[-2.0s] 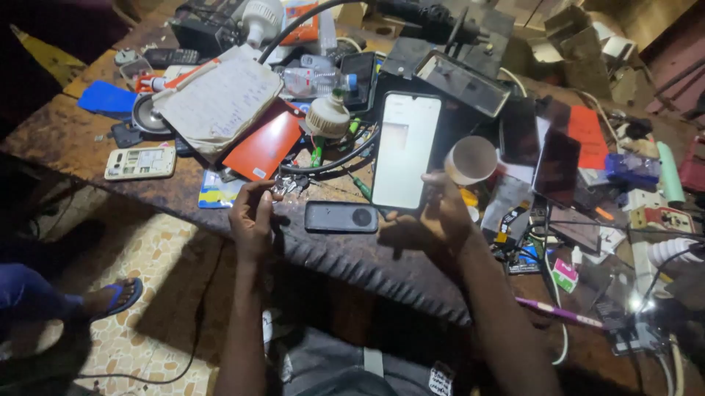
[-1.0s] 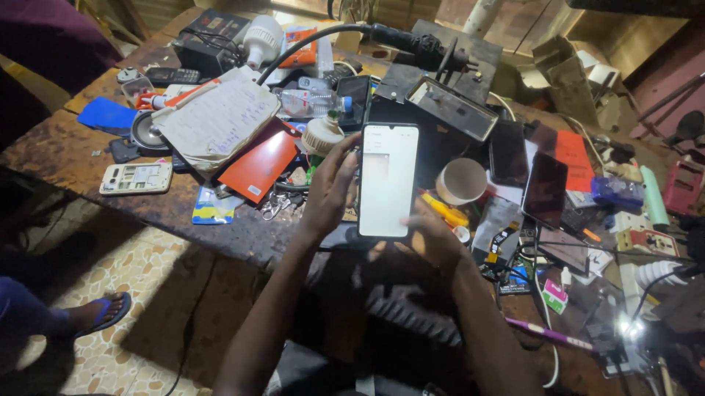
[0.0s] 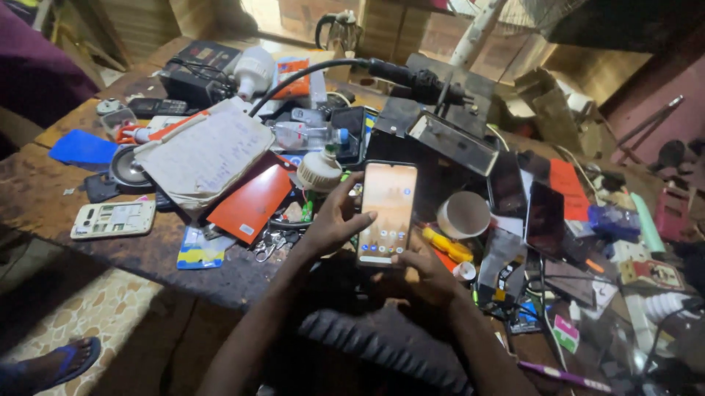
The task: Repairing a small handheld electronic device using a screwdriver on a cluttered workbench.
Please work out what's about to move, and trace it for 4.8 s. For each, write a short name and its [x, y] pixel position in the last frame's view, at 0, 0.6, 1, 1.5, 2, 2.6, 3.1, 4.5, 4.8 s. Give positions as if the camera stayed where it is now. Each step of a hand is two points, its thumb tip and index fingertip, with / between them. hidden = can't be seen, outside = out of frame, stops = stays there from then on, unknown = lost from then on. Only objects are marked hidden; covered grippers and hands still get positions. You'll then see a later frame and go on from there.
black touchscreen smartphone with lit display: [387, 215] [387, 215] [397, 208] [390, 210] [367, 229] [382, 217] stops
left hand: [378, 216]/[379, 174] [377, 224]/[380, 177] [372, 241]/[378, 168] [374, 211]/[379, 181] [347, 179]/[353, 174] [366, 210]/[363, 152] [366, 209]/[370, 171] [378, 222]/[369, 161] [375, 214]/[370, 157]
right hand: [387, 260]/[383, 237] [387, 242]/[378, 232] [391, 254]/[394, 225] [403, 234]/[387, 220] [385, 242]/[373, 221] [403, 236]/[383, 223] [398, 230]/[382, 222] [410, 226]/[380, 232] [407, 228]/[378, 232]

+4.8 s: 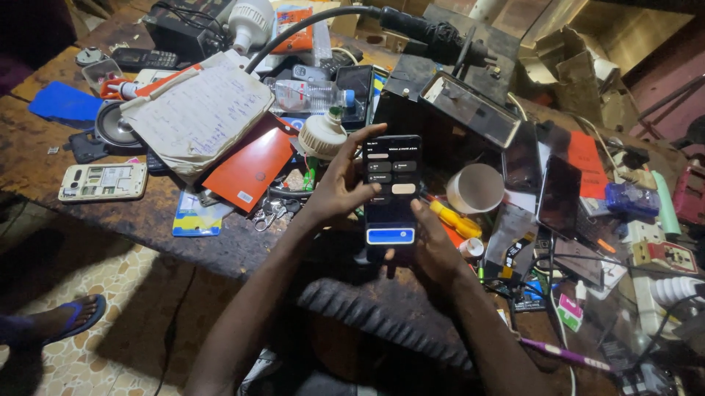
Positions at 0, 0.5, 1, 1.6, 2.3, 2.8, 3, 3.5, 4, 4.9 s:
left hand: [384, 187]/[381, 122] [368, 178]/[382, 122] [372, 187]/[380, 109] stops
right hand: [417, 203]/[386, 205] [416, 205]/[386, 203] [392, 237]/[387, 208] [383, 251]/[389, 214] [391, 236]/[389, 212] [398, 212]/[385, 206] [410, 201]/[386, 204] [418, 200]/[393, 200] [396, 223]/[385, 201] [400, 243]/[387, 206]

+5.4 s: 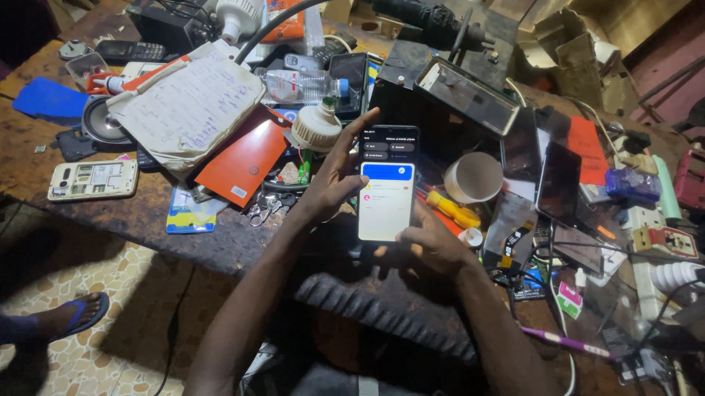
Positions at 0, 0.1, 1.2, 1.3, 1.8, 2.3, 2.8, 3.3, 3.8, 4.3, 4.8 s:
right hand: [396, 244]/[385, 203] [396, 243]/[383, 203] [393, 242]/[378, 198] [395, 242]/[379, 200] [396, 242]/[380, 199] [397, 239]/[381, 195] [401, 234]/[372, 192] [404, 230]/[375, 195] [399, 228]/[374, 207] [395, 226]/[372, 214] [402, 214]/[377, 206]

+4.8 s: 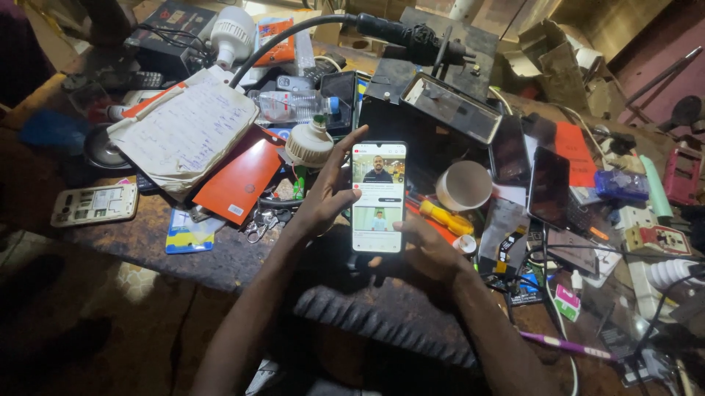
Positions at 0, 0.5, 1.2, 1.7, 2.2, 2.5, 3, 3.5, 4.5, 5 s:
left hand: [361, 199]/[363, 128] [360, 199]/[362, 129] [360, 200]/[363, 130] [362, 199]/[365, 132] [362, 198]/[365, 131] [361, 197]/[364, 131] [358, 192]/[364, 139] [360, 189]/[365, 142] [359, 172]/[363, 147] [360, 172]/[365, 148]
right hand: [395, 224]/[371, 218] [393, 223]/[371, 220] [390, 223]/[368, 217] [391, 223]/[371, 217] [390, 224]/[371, 216] [388, 225]/[370, 215] [390, 226]/[368, 219] [387, 227]/[369, 216] [376, 230]/[363, 219] [375, 230]/[364, 219]

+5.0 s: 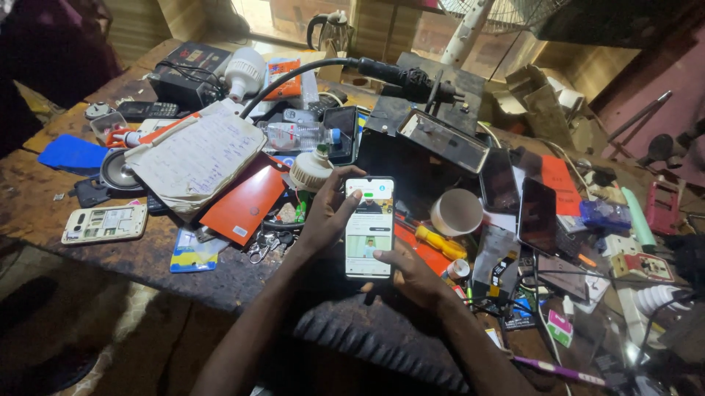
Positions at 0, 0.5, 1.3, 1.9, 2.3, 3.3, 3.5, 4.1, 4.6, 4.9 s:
left hand: [360, 195]/[365, 174] [354, 191]/[365, 176] [350, 196]/[364, 160] [361, 203]/[366, 159] [366, 208]/[362, 165] [355, 201]/[363, 156] [357, 200]/[363, 153] [355, 202]/[363, 158] [354, 202]/[361, 156] [349, 200]/[356, 154]
right hand: [373, 251]/[362, 240] [373, 251]/[363, 239] [381, 244]/[371, 227] [380, 245]/[370, 228] [377, 248]/[368, 235] [385, 243]/[372, 227] [385, 242]/[373, 223] [381, 244]/[367, 229] [389, 245]/[370, 231] [376, 279]/[375, 225]

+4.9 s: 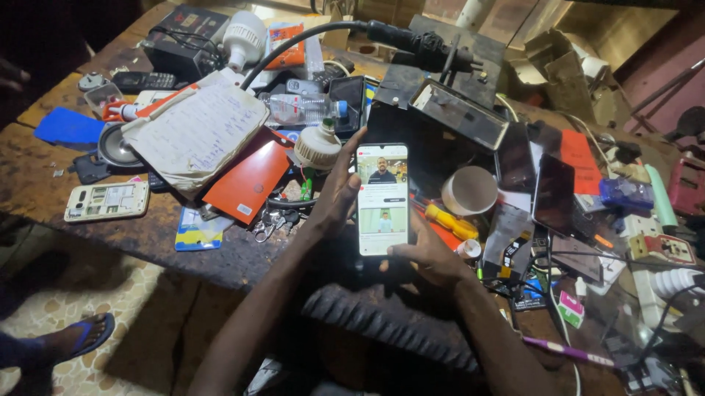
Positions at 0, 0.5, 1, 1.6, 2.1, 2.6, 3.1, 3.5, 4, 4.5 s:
black touchscreen smartphone with lit display: [382, 200] [380, 200] [381, 199] [382, 199] [381, 201] [382, 201] [383, 201] [400, 187] [409, 180] [411, 181]
left hand: [355, 178]/[362, 127] [357, 178]/[363, 126] [350, 176]/[362, 126] [346, 179]/[362, 124] [348, 180]/[364, 125] [349, 179]/[363, 125] [352, 181]/[364, 127] [372, 203]/[372, 140] [375, 213]/[383, 151] [374, 211]/[384, 150]
right hand: [382, 259]/[382, 203] [381, 260]/[381, 204] [389, 247]/[386, 204] [395, 231]/[380, 207] [396, 240]/[385, 207] [402, 220]/[380, 208] [390, 234]/[375, 210] [408, 219]/[396, 193] [406, 229]/[412, 182] [413, 220]/[412, 178]

